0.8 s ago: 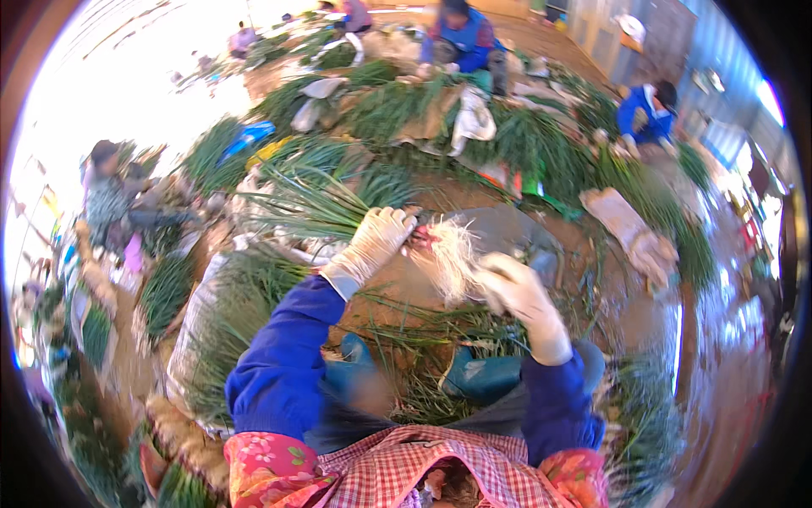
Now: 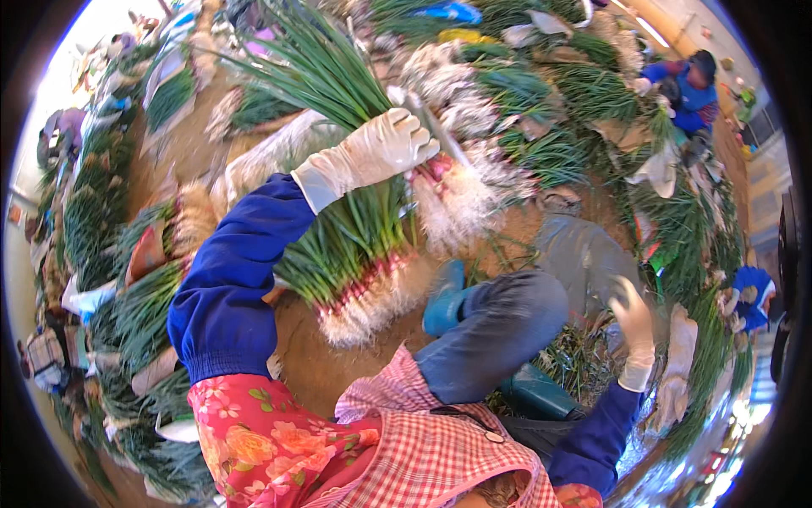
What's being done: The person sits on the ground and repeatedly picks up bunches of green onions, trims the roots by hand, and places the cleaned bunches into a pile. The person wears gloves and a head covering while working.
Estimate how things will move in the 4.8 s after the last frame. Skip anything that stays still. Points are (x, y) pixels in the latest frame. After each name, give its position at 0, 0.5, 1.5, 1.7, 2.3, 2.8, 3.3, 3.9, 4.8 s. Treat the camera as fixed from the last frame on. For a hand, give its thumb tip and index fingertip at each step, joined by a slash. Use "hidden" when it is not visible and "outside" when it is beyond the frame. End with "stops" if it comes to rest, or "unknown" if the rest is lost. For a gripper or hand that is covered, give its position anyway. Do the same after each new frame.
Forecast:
bunch of cleaned green onions: (370, 121) (356, 225) hidden hidden hidden hidden hidden hidden hidden
large bundle of green onions: (539, 159) (539, 159) (539, 159) (536, 157) (534, 178) (534, 195) (587, 236) (592, 249) (598, 256)
brown paper sack: (558, 199) (558, 199) (565, 199) (565, 196) (549, 226) (573, 254) (632, 280) (650, 286) (650, 286)
left hand: (409, 162)/(429, 147) (347, 274)/(376, 258) (483, 166)/(469, 141) (479, 166)/(464, 143) (473, 143)/(482, 138) (464, 146)/(464, 142) (539, 239)/(535, 239) (544, 233)/(539, 231) (541, 285)/(539, 290)
right hand: (624, 307)/(629, 292) (640, 348)/(641, 347) (551, 199)/(552, 197) (547, 191)/(546, 193) (555, 226)/(556, 225) (590, 262)/(588, 265) (643, 287)/(642, 288) (576, 291)/(604, 277) (548, 287)/(545, 293)

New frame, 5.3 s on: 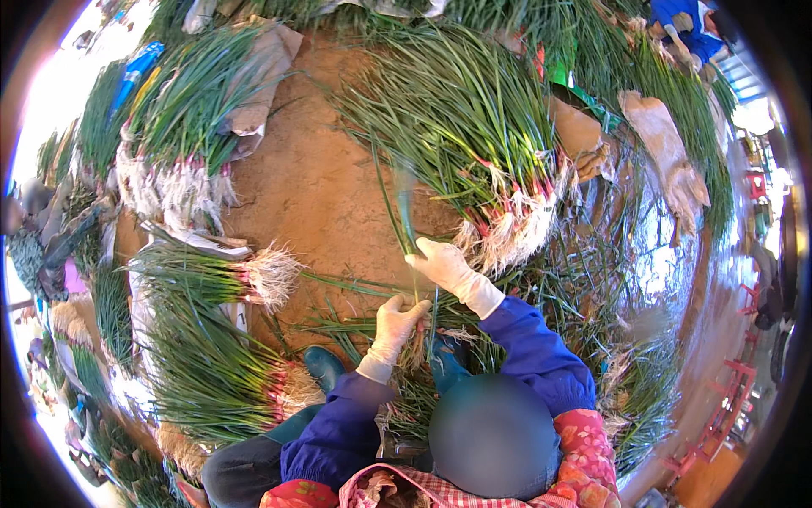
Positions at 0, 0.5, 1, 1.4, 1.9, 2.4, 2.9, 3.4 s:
small handful of green onions: (411, 260) (331, 272) (412, 266) (388, 273) (366, 277) (389, 283) (379, 281) (372, 282)
left hand: (422, 302)/(417, 305) (358, 286)/(362, 290) (421, 294)/(433, 297) (419, 295)/(427, 300) (400, 297)/(410, 292) (418, 311)/(422, 316) (410, 303)/(416, 311) (406, 304)/(407, 309)
right hand: (410, 253)/(425, 246) (511, 182)/(521, 184) (422, 273)/(423, 284) (408, 278)/(417, 282) (473, 240)/(481, 234) (420, 286)/(422, 288) (445, 274)/(436, 276) (433, 280)/(435, 281)

